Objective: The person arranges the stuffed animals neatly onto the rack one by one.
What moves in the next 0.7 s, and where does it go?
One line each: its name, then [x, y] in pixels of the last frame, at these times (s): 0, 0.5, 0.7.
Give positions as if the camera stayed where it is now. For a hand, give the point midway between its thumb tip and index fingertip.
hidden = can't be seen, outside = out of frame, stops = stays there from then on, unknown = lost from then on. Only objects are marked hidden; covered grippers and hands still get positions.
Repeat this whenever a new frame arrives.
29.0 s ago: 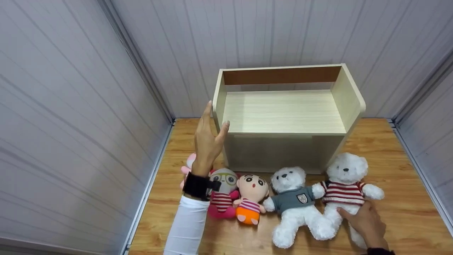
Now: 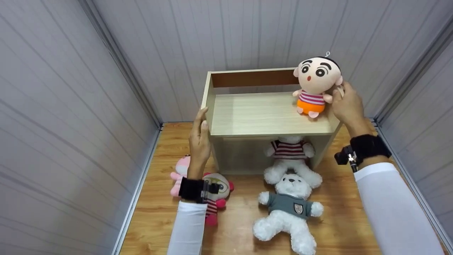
left hand: [204, 114] [209, 147] [210, 156]

